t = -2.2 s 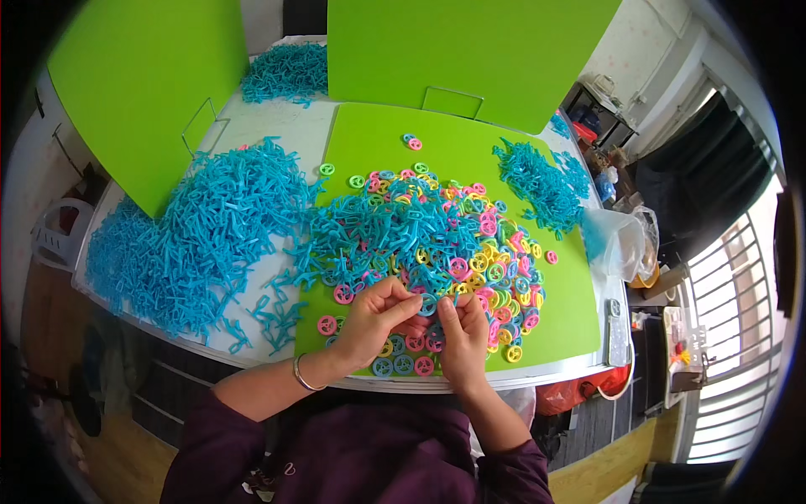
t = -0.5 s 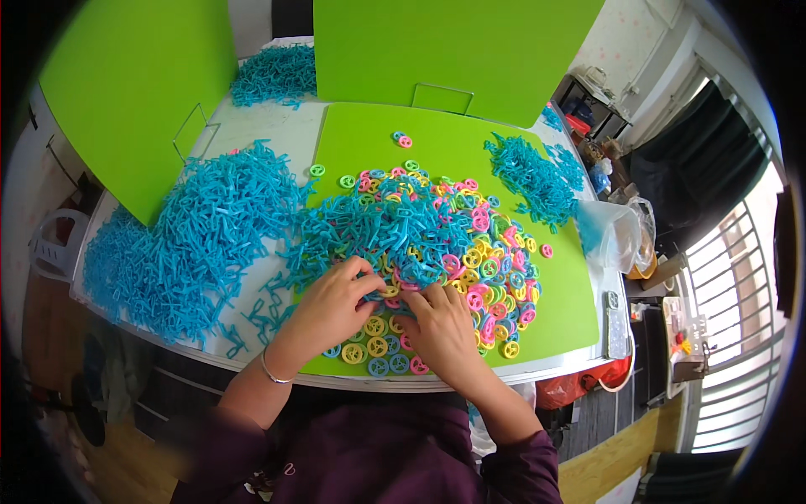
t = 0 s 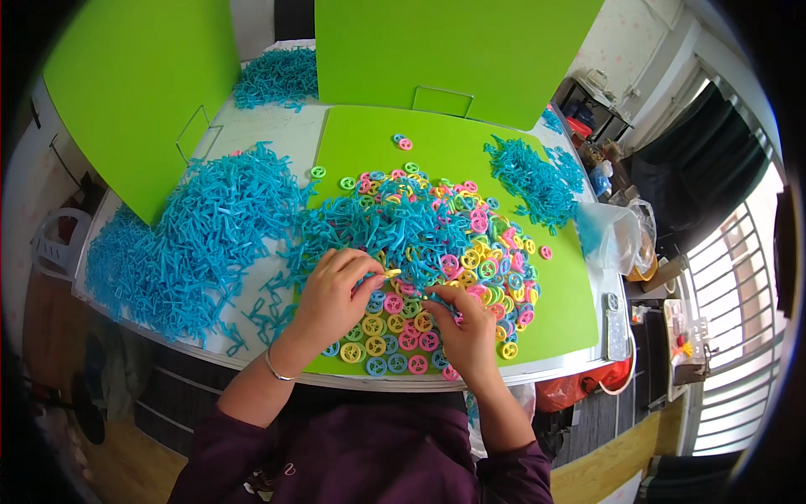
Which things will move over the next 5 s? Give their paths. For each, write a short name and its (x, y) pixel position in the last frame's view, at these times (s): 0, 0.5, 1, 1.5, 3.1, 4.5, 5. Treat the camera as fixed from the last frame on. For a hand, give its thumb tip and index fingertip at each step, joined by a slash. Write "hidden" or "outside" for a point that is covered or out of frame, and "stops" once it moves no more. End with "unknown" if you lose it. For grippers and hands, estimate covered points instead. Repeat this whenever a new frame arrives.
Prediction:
teal plastic toy bike frame: (441, 302) (425, 312) (422, 299) (417, 306) (451, 330) (417, 318) (424, 325)
blue plastic wheel: hidden hidden (409, 299) (408, 299) hidden (412, 341) (427, 345)
blue plastic wheel: hidden hidden hidden hidden (397, 319) (409, 304) (415, 303)
left hand: (380, 284)/(375, 277) (379, 307)/(384, 293) (398, 299)/(402, 294) (394, 295)/(402, 289) (399, 328)/(392, 316) (403, 302)/(399, 301) (407, 301)/(399, 303)
right hand: (428, 307)/(432, 291) (416, 320)/(420, 301) (415, 312)/(417, 296) (415, 314)/(418, 293) (441, 329)/(439, 326) (420, 303)/(423, 304) (429, 297)/(420, 299)

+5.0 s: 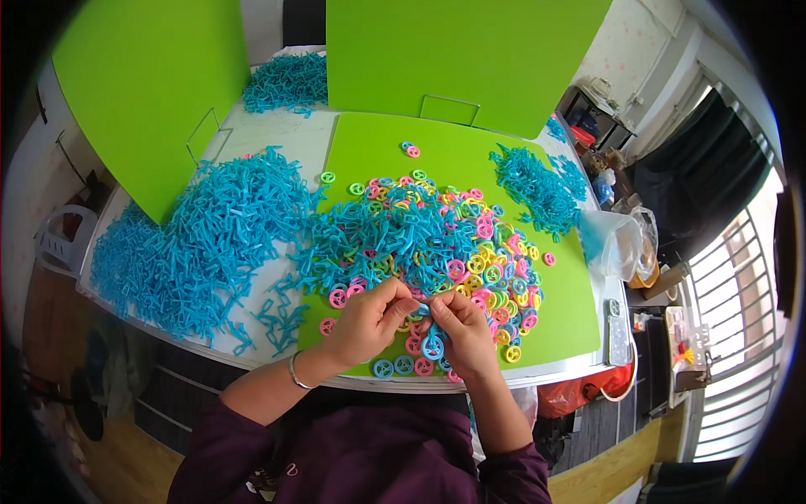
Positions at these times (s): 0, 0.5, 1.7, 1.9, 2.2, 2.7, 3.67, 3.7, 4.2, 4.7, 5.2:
teal plastic toy bike frame: hidden hidden hidden (420, 271) (429, 305) (415, 316) (421, 322) (421, 321) (417, 311) (484, 296) (434, 306)
blue plastic wheel: (404, 365) (404, 365) (404, 365) (404, 365) (404, 365) (404, 365) (404, 365) (404, 365) (404, 365) (404, 365) (415, 301)
left hand: (414, 304)/(406, 306) (414, 302)/(404, 307) (389, 326)/(386, 310) (386, 337)/(387, 320) (408, 302)/(402, 299) (403, 291)/(409, 311) (401, 292)/(395, 305) (402, 290)/(399, 299) (402, 285)/(403, 291) (407, 367)/(406, 340) (408, 308)/(416, 297)
right hand: (436, 300)/(427, 302) (427, 309)/(423, 297) (418, 279)/(426, 263) (428, 279)/(435, 266) (436, 306)/(432, 295) (416, 316)/(411, 305) (420, 304)/(418, 300) (422, 302)/(419, 298) (429, 318)/(424, 294) (464, 299)/(471, 273) (431, 316)/(439, 291)

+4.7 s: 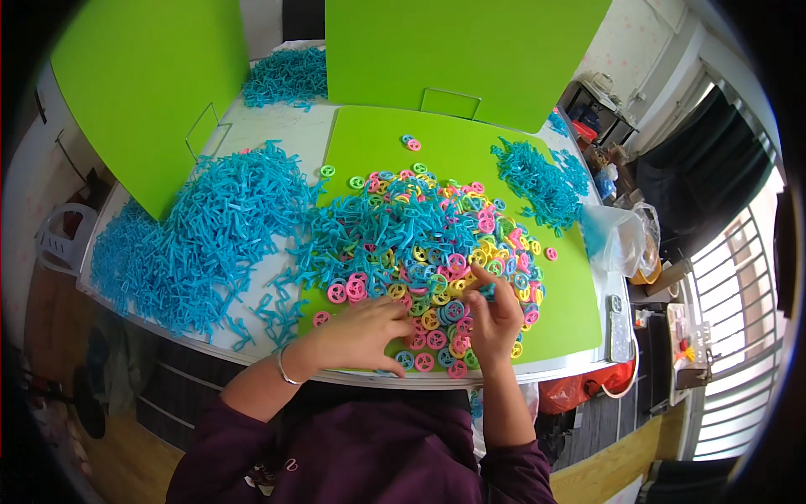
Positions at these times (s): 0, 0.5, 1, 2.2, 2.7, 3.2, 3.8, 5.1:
teal plastic toy bike frame: (485, 291) (435, 301) (429, 303) (449, 322) hidden hidden hidden hidden
blue plastic wheel: (404, 360) (415, 296) (417, 300) (441, 316) hidden hidden hidden hidden
yellow plastic wheel: (358, 349) (358, 349) (358, 349) (358, 349) (362, 333) (395, 283) (408, 289) (416, 281)
left hand: (408, 363)/(406, 336) (408, 303)/(417, 292) (407, 298)/(417, 288) (406, 286)/(413, 279) (367, 351)/(371, 328) (395, 284)/(396, 277) (400, 285)/(401, 281) (405, 289)/(405, 278)
right hand: (465, 294)/(472, 267) (431, 311)/(439, 286) (421, 314)/(425, 294) (449, 330)/(453, 309) (508, 399)/(512, 371) (422, 290)/(430, 275) (419, 304)/(421, 284) (416, 306)/(425, 274)

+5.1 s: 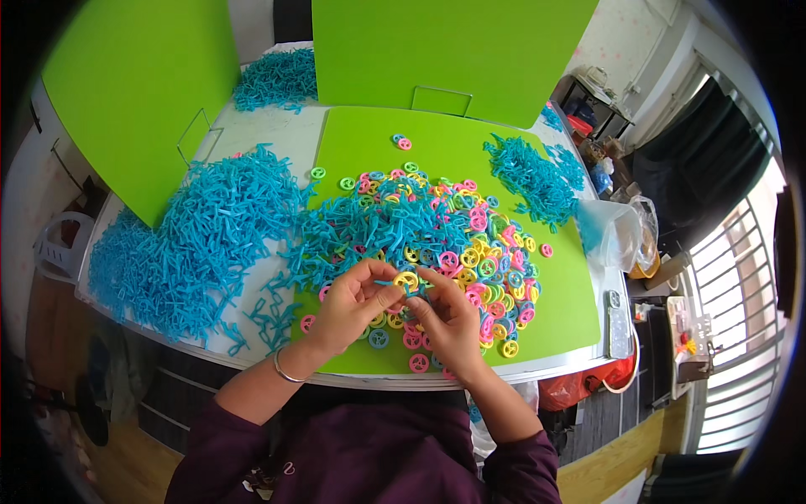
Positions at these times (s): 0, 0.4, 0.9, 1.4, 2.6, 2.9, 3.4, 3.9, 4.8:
yellow plastic wheel: (407, 282) (407, 291) (407, 303) (408, 314) (410, 317) (405, 314) (407, 310) (425, 324) hidden
teal plastic toy bike frame: (405, 292) (422, 296) (444, 302) (422, 306) (422, 300) (416, 303) (420, 302) (425, 310) hidden
white translucent plastic bag: (482, 428) (482, 428) (482, 428) (482, 428) (482, 428) (482, 428) (482, 428) (482, 428) (520, 416)
left hand: (397, 290)/(397, 279) (402, 297)/(407, 289) (375, 322)/(379, 302) (402, 300)/(408, 301) (410, 304)/(404, 309) (403, 298)/(399, 306) (399, 292)/(395, 302) (402, 298)/(401, 304) outside
right hand: (409, 307)/(417, 274) (421, 330)/(404, 315) (453, 300)/(447, 297) (422, 310)/(419, 306) (423, 304)/(418, 302) (421, 300)/(420, 301) (427, 299)/(424, 299) (429, 293)/(423, 303) (519, 401)/(548, 382)

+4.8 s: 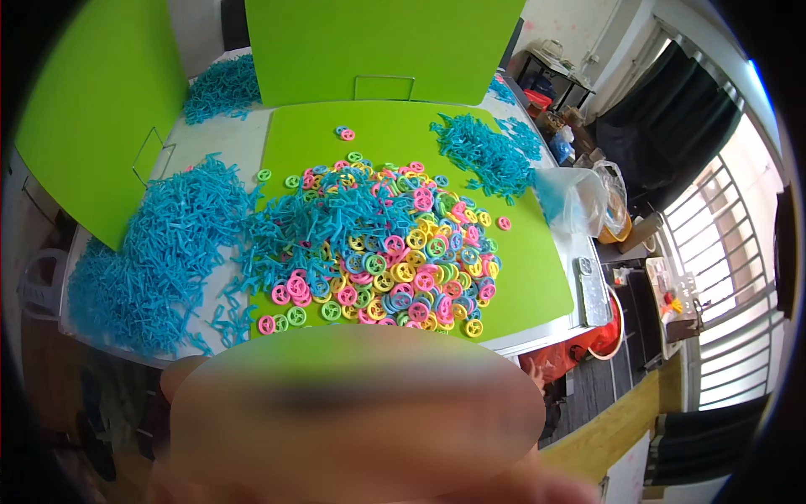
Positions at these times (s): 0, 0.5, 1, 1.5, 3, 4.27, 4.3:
white translucent plastic bag: (495, 397) (509, 392) (506, 384) (510, 376) stops
right hand: (502, 380)/(530, 357) (569, 359)/(576, 352) (553, 356)/(571, 339) (550, 380)/(559, 378) (535, 434)/(533, 430) (412, 228)/(413, 215) (417, 226)/(418, 214)

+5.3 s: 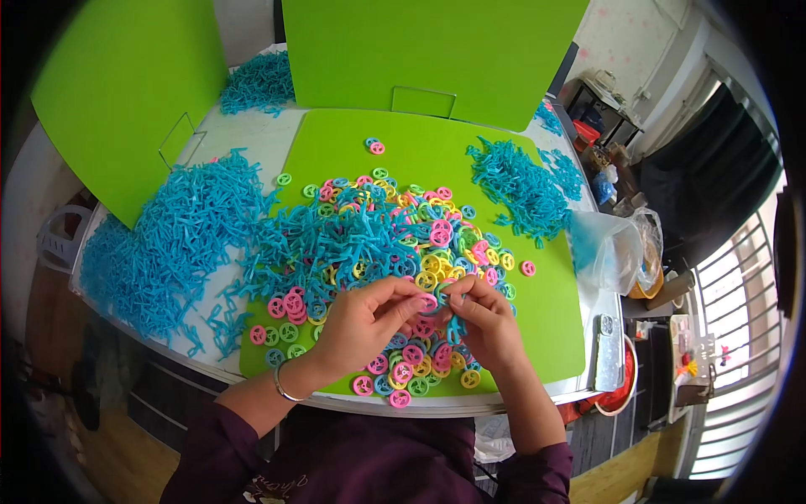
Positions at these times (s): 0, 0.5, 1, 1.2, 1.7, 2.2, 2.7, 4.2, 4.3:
teal plastic toy bike frame: (451, 320) (446, 333) (428, 336) (440, 336) (434, 331) (456, 314) (477, 296) (436, 317) (437, 316)
pink plastic wheel: (427, 302) (429, 309) (425, 309) (430, 309) (431, 319) (417, 309) hidden hidden hidden
left hand: (419, 305)/(420, 298) (420, 313)/(427, 304) (411, 308)/(419, 303) (418, 313)/(426, 306) (419, 322)/(427, 307) (406, 300)/(415, 303) (410, 335)/(426, 321) (412, 310)/(421, 300) (413, 309)/(423, 299)
right hand: (456, 296)/(448, 292) (449, 311)/(443, 308) (435, 316)/(437, 308) (442, 312)/(440, 307) (440, 324)/(440, 314) (451, 336)/(434, 319) (468, 304)/(467, 291) (433, 324)/(433, 301) (434, 324)/(433, 302)

